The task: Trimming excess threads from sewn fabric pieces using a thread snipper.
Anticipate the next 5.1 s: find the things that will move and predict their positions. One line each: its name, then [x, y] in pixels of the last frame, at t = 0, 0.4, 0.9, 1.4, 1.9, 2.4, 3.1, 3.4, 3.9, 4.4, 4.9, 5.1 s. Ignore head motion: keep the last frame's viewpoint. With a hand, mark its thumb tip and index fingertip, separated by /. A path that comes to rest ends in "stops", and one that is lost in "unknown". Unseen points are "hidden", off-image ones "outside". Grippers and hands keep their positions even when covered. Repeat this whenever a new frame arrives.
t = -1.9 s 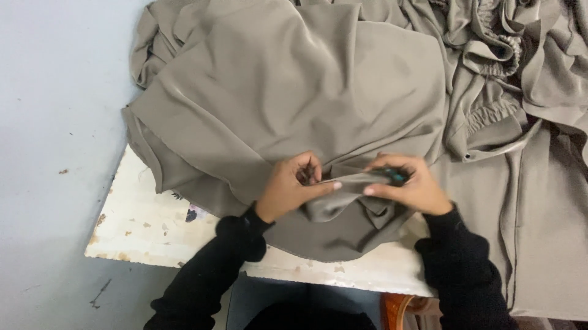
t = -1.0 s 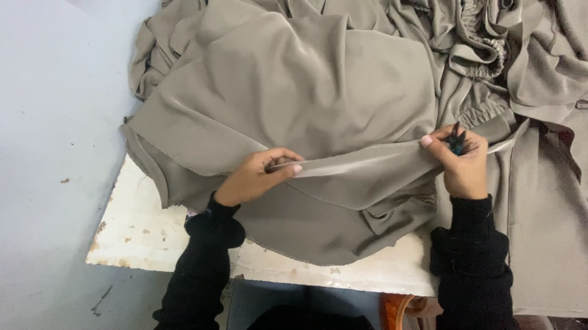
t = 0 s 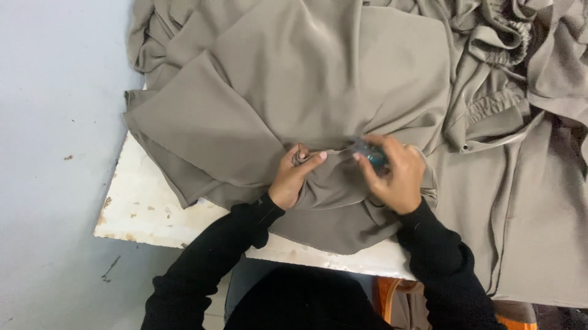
teal-handled thread snipper: [370, 155] [350, 158] [361, 164] [380, 178] [386, 152] [425, 150] [529, 128] [526, 126] [498, 129] [480, 127] [382, 150] [357, 158]
taupe sewn garment: [294, 115] [296, 112] [293, 116] [294, 119] [297, 117] [295, 122] [309, 111] [305, 111] [304, 113] [300, 111] [295, 112] [295, 110]
left hand: [327, 153]/[302, 157] [325, 155]/[303, 158] [336, 163]/[309, 163] [332, 173]/[304, 178] [309, 151]/[314, 140] [312, 181]/[319, 157] [262, 135]/[258, 143] [262, 129]/[260, 142] [294, 137]/[295, 125] [350, 145]/[352, 127] [319, 141]/[302, 113] [327, 147]/[311, 118]
right hand: [353, 156]/[365, 138] [344, 162]/[348, 154] [345, 168]/[350, 154] [362, 162]/[358, 165] [367, 152]/[378, 137] [401, 141]/[408, 139] [517, 112]/[518, 117] [512, 110]/[514, 116] [482, 118]/[493, 123] [467, 122]/[478, 120] [364, 146]/[377, 132] [350, 157]/[354, 153]

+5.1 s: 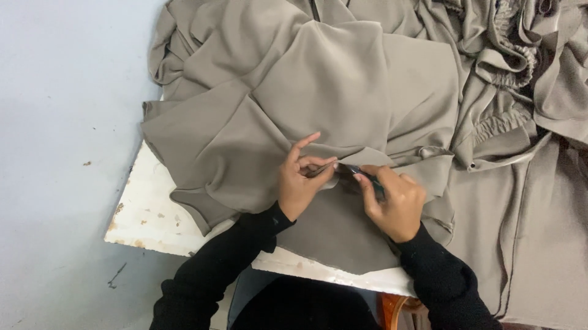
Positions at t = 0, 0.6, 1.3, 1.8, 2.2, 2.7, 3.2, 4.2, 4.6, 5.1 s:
teal-handled thread snipper: [366, 177] [365, 181] [367, 188] [367, 208] [497, 160] [412, 170] [481, 148] [484, 106] [484, 118] [349, 227]
taupe sewn garment: [306, 128] [305, 129] [306, 130] [307, 131] [305, 129] [307, 130] [306, 129] [305, 129] [302, 130] [290, 137]
left hand: [336, 166]/[322, 137] [338, 170]/[325, 138] [334, 172]/[329, 156] [338, 184]/[338, 180] [292, 167]/[292, 160] [316, 184]/[324, 184] [280, 199]/[288, 189] [258, 175]/[263, 169] [247, 140]/[247, 149] [140, 103]/[109, 100]
right hand: [358, 175]/[362, 171] [355, 174]/[360, 174] [349, 181]/[358, 174] [375, 191]/[371, 191] [485, 148]/[488, 149] [377, 169]/[381, 142] [452, 135]/[461, 140] [449, 99]/[462, 104] [456, 113]/[464, 110] [335, 236]/[329, 212]

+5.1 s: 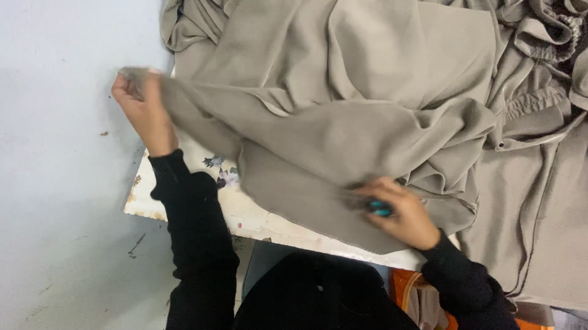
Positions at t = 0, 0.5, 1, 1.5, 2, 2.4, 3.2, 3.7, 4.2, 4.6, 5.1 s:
teal-handled thread snipper: [375, 207] [431, 150] [444, 139] [504, 122] [403, 174] [378, 294] [413, 139] [415, 130] [412, 116] [443, 116] [456, 107]
taupe sewn garment: [317, 112] [330, 108] [335, 91] [335, 85] [323, 101] [328, 119] [332, 108] [336, 98] [345, 100] [350, 100] [350, 93]
left hand: [159, 72]/[126, 68] [334, 171]/[336, 130] [337, 142]/[336, 132] [235, 83]/[256, 79] [292, 149]/[294, 136] [342, 190]/[343, 172] [354, 106]/[379, 74] [370, 144]/[393, 103] [369, 61]/[377, 61] [376, 121]/[362, 72] [411, 96]/[413, 96]
right hand: [360, 216]/[355, 191] [411, 161]/[425, 127] [422, 145]/[433, 125] [481, 116]/[488, 115] [380, 184]/[376, 169] [366, 302]/[359, 298] [383, 154]/[391, 145] [397, 135]/[400, 124] [377, 132]/[380, 84] [406, 129]/[416, 97] [414, 118]/[440, 72]

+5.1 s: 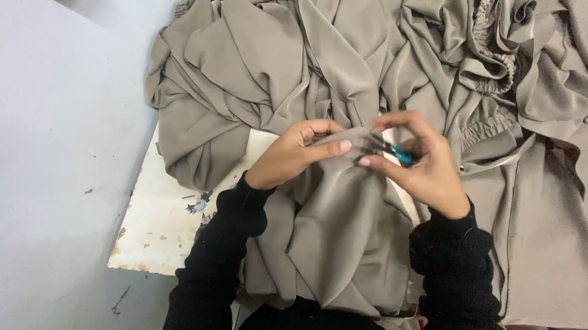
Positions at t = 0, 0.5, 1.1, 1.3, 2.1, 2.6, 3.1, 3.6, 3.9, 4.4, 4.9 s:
teal-handled thread snipper: [395, 151] [387, 148] [377, 155] [377, 154] [389, 147] [391, 155] [396, 167] [427, 173] [411, 180] [375, 177] [360, 179]
left hand: [351, 148]/[356, 145] [345, 143]/[353, 140] [337, 133]/[345, 125] [334, 131]/[342, 122] [344, 147]/[357, 136] [334, 136]/[349, 127] [343, 155]/[345, 154] [317, 167]/[330, 182] [332, 173]/[337, 185] [346, 186]/[357, 195] [337, 175]/[330, 177]
right hand: [362, 162]/[377, 123] [365, 147]/[375, 134] [360, 156]/[365, 145] [360, 154]/[367, 146] [371, 142]/[380, 133] [353, 152]/[364, 137] [364, 169]/[372, 152] [400, 189]/[418, 156] [377, 207]/[397, 167] [363, 163]/[366, 166] [351, 183]/[358, 167]

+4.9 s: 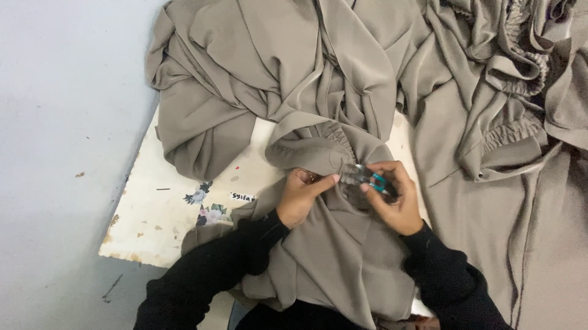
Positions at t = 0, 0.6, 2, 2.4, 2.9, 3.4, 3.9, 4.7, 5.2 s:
teal-handled thread snipper: [371, 181] [375, 183] [370, 198] [398, 214] [379, 188] [376, 192] [374, 193] [370, 204] [361, 201]
left hand: [346, 175]/[339, 177] [349, 189]/[346, 177] [349, 189]/[344, 176] [352, 188]/[337, 195] [342, 185]/[336, 185] [342, 186]/[339, 178] [343, 190]/[341, 177] [341, 193]/[339, 179] [341, 197]/[340, 201]
right hand: [361, 185]/[370, 168] [364, 185]/[369, 172] [350, 190]/[349, 185] [365, 217]/[367, 218] [368, 193]/[371, 181] [367, 193]/[368, 187] [368, 194]/[370, 191] [360, 196]/[358, 190] [342, 201]/[345, 201]

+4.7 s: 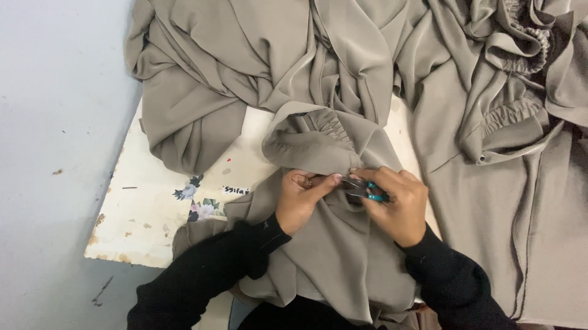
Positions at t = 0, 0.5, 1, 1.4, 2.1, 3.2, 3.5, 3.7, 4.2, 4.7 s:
teal-handled thread snipper: [367, 190] [358, 187] [370, 183] [364, 182] [366, 175] hidden hidden hidden [351, 191] [371, 192]
left hand: [337, 180]/[334, 166] [337, 184]/[336, 188] [337, 184]/[337, 171] [337, 184]/[339, 182] [326, 167]/[317, 169] [333, 172]/[321, 181] [336, 172]/[325, 179] [337, 171]/[325, 182] [337, 177]/[329, 153] [351, 192]/[340, 162]
right hand: [357, 182]/[354, 175] [338, 188]/[341, 188] [346, 178]/[349, 183] [346, 185]/[347, 182] [356, 180]/[366, 169] [366, 178]/[360, 178] [360, 180]/[359, 181] [358, 178]/[360, 180] [366, 186]/[360, 172] [361, 184]/[356, 179]

